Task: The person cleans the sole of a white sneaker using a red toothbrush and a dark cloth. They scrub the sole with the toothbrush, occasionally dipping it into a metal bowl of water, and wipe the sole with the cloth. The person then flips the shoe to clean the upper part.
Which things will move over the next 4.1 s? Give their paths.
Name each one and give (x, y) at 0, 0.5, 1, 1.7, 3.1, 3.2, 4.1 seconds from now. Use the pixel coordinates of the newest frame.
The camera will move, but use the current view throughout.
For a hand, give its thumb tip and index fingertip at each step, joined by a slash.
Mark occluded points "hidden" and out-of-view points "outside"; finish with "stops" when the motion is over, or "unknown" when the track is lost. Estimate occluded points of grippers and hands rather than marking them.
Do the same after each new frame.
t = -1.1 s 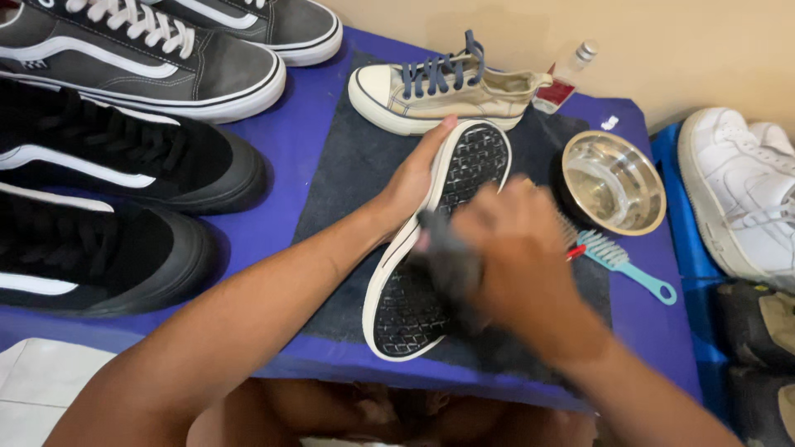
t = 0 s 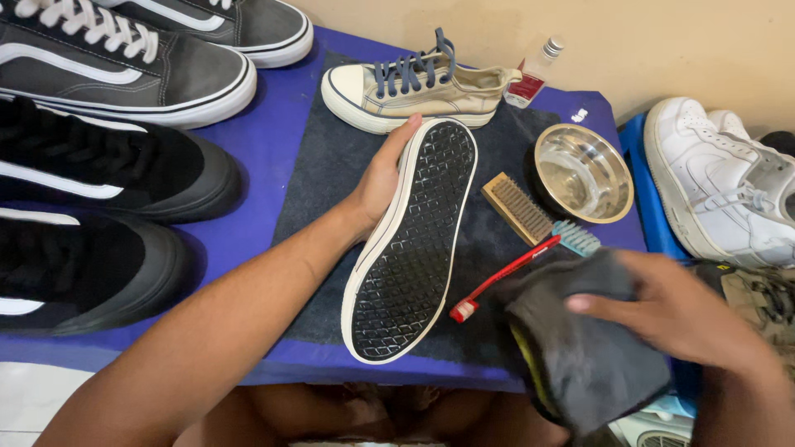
beige canvas sneaker with blue laces: (412, 242) (419, 249) (455, 227) (443, 219) (380, 96) (372, 102) (372, 102)
beige canvas sneaker with blue laces: (416, 94) (416, 94) (416, 94) (428, 97) (420, 170) (419, 174) (411, 155)
dark grey cloth: (584, 341) (561, 339) stops
red toothbrush: (503, 276) (503, 276) (503, 276) (503, 276) (503, 276) (503, 276) (492, 234)
left hand: (420, 118)/(452, 137) (441, 125)/(463, 169) (414, 127)/(364, 50) (401, 160)/(364, 88) (329, 234)/(368, 198) (331, 226)/(372, 196) (372, 203)/(417, 171)
right hand: (575, 304)/(574, 290) (504, 192)/(518, 151) (530, 155)/(517, 139) (510, 226)/(506, 156) (437, 132)/(439, 132) (462, 168)/(465, 170) (486, 242)/(458, 231)

